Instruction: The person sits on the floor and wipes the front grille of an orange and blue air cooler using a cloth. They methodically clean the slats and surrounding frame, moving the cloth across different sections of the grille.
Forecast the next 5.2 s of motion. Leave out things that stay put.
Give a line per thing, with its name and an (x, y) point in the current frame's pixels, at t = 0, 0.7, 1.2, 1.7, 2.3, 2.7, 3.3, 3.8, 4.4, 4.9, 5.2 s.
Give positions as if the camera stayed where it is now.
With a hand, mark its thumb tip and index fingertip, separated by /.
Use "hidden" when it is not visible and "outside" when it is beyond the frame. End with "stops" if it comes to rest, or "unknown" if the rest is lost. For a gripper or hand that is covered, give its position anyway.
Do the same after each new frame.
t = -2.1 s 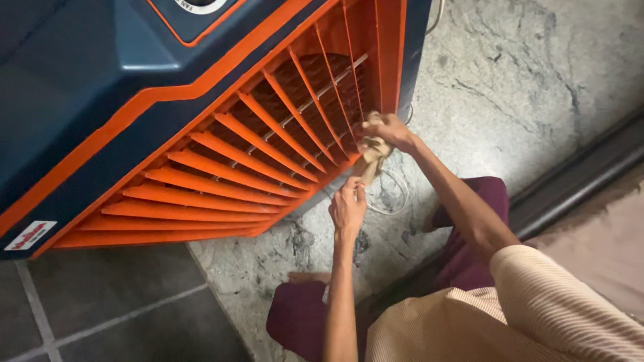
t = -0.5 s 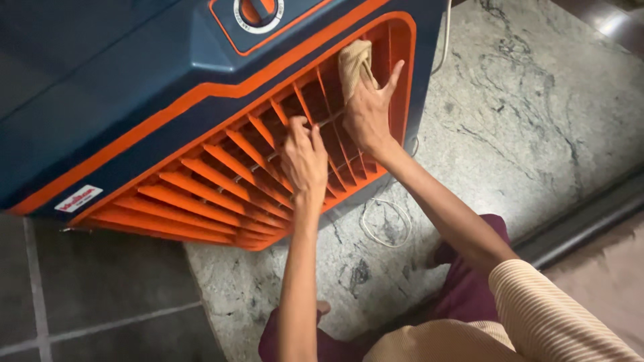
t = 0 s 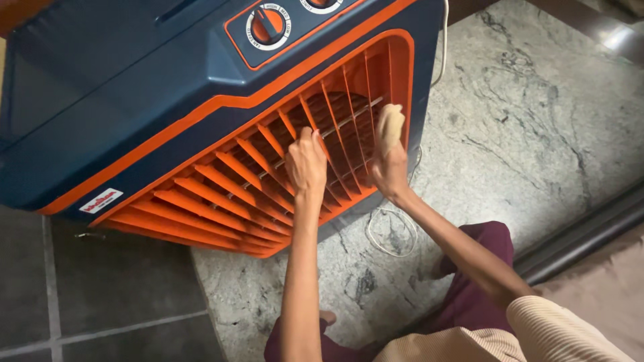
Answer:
beige cleaning cloth: (389, 125) (357, 86) (374, 134) (367, 119) (367, 131) (407, 130) (363, 123) (364, 123) (415, 138) (396, 164) (389, 158)
left hand: (314, 130)/(312, 135) (317, 127)/(313, 134) (314, 130)/(311, 132) (326, 136)/(321, 138) (326, 139)/(323, 144) (324, 139)/(324, 145) (322, 140)/(321, 144) stops
right hand: (383, 149)/(396, 106) (361, 124)/(355, 92) (377, 151)/(377, 142) (366, 132)/(369, 124) (368, 154)/(369, 123) (371, 122)/(372, 120) (369, 141)/(367, 121) (363, 143)/(364, 123) (382, 127)/(368, 104) (372, 131)/(374, 120) (360, 131)/(369, 119)

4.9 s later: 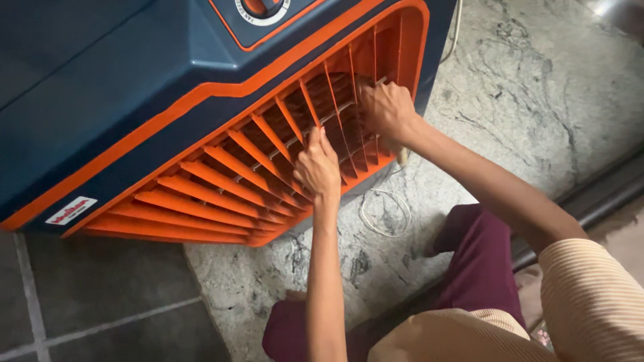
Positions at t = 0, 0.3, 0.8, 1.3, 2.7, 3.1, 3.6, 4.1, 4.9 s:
beige cleaning cloth: (397, 151) (390, 145) (378, 154) (373, 110) (378, 131) (364, 117) (376, 139) (400, 158) (378, 151)
left hand: (322, 130)/(318, 130) (321, 129)/(317, 128) (334, 156)/(309, 140) (332, 152)/(319, 145) (327, 143)/(324, 145) (325, 144)/(323, 149) (329, 163)/(311, 152) (347, 179)/(341, 170) (350, 177)/(339, 160)
right hand: (371, 116)/(374, 104) (359, 117)/(368, 103) (372, 169)/(374, 145) (367, 131)/(375, 93) (372, 105)/(368, 85) (365, 92)/(364, 76) (374, 155)/(369, 123) (394, 172)/(398, 154) (375, 158)/(375, 152)

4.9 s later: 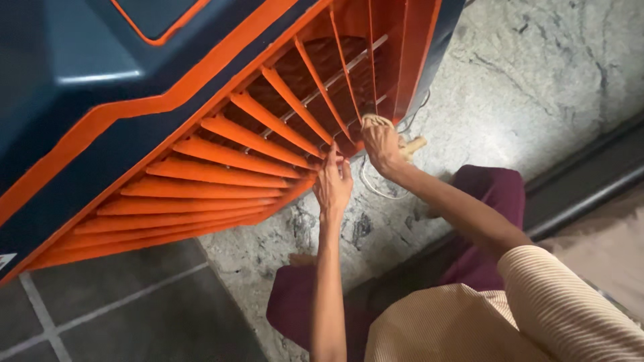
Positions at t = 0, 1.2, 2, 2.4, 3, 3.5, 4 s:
beige cleaning cloth: (378, 126) (370, 126) (414, 140) (372, 121) (372, 161) (382, 155) (377, 122)
left hand: (345, 162)/(332, 143) (335, 146)/(333, 155) (329, 143)/(328, 148) (330, 144)/(328, 151) (331, 144)/(329, 149) (331, 141)/(330, 146) (349, 192)/(348, 192)
right hand: (374, 134)/(374, 127) (368, 136)/(367, 120) (382, 127)/(374, 117) (374, 132)/(372, 123) (359, 144)/(366, 130) (369, 147)/(367, 140) (387, 136)/(376, 115)

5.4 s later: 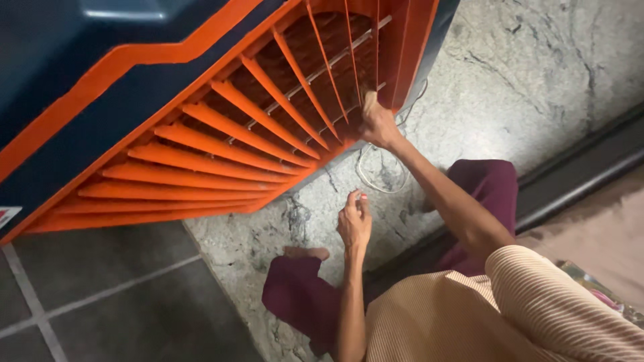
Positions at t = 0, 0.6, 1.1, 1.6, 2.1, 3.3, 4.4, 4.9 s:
beige cleaning cloth: (370, 104) (388, 202) (389, 205) (405, 237) (391, 221) (353, 215) (351, 171) (325, 143)
left hand: (364, 197)/(361, 190) (370, 215)/(353, 200) (374, 238)/(351, 218) (368, 234)/(367, 210) (352, 218)/(362, 219) (323, 217)/(324, 200) (347, 176)/(326, 164) (325, 150)/(289, 127)
right hand: (364, 125)/(366, 93) (389, 208)/(382, 206) (403, 181)/(395, 187) (398, 187)/(386, 192) (390, 191)/(385, 198) (380, 191)/(377, 195) (355, 115)/(366, 65) (342, 103)/(339, 50)

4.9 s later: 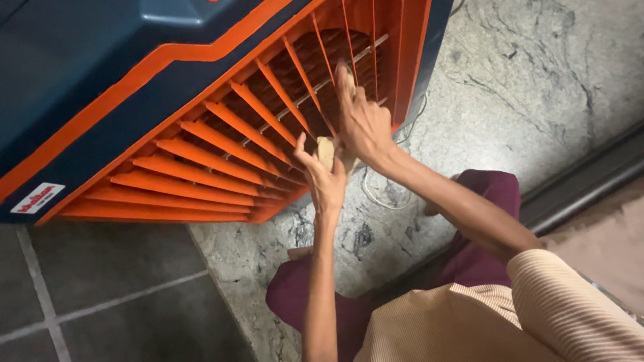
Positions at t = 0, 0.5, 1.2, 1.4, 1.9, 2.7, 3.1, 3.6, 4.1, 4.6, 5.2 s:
beige cleaning cloth: (336, 151) (355, 156) (343, 151) (342, 150) (338, 150) (346, 150) (344, 149) (347, 151) (346, 161) (348, 159) (346, 151)
left hand: (335, 157)/(303, 136) (347, 144)/(309, 124) (337, 154)/(302, 130) (338, 156)/(305, 131) (335, 151)/(301, 127) (340, 153)/(306, 128) (339, 154)/(305, 128) (342, 155)/(307, 130) (346, 161)/(311, 133) (347, 159)/(310, 131) (348, 156)/(310, 129)
right hand: (351, 115)/(349, 68) (367, 90)/(366, 84) (353, 101)/(350, 76) (357, 101)/(350, 76) (343, 121)/(342, 82) (362, 97)/(351, 64) (345, 108)/(349, 70) (341, 104)/(333, 66) (355, 132)/(356, 86) (353, 95)/(347, 74) (351, 93)/(351, 91)

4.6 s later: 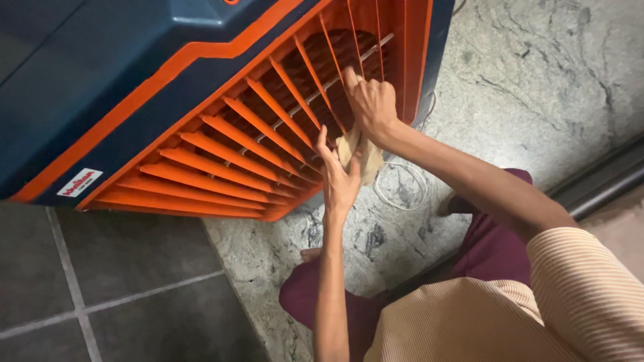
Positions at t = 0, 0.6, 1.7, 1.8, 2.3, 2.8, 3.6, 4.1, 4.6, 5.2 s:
beige cleaning cloth: (360, 154) (359, 146) (356, 153) (353, 158) (367, 152) (363, 157) (354, 174) (368, 176) (358, 147) (359, 144)
left hand: (359, 153)/(324, 126) (360, 149)/(323, 124) (355, 157)/(321, 130) (353, 159)/(319, 132) (354, 161)/(321, 137) (356, 159)/(334, 136) (336, 156)/(342, 157) (355, 160)/(358, 157) (344, 156)/(349, 152) (344, 156)/(351, 151)
right hand: (365, 93)/(359, 72) (362, 91)/(362, 89) (348, 96)/(353, 69) (361, 113)/(365, 85) (379, 118)/(375, 104) (372, 121)/(364, 125) (364, 162)/(363, 161) (351, 135)/(341, 124) (362, 90)/(359, 78) (366, 77)/(373, 75)

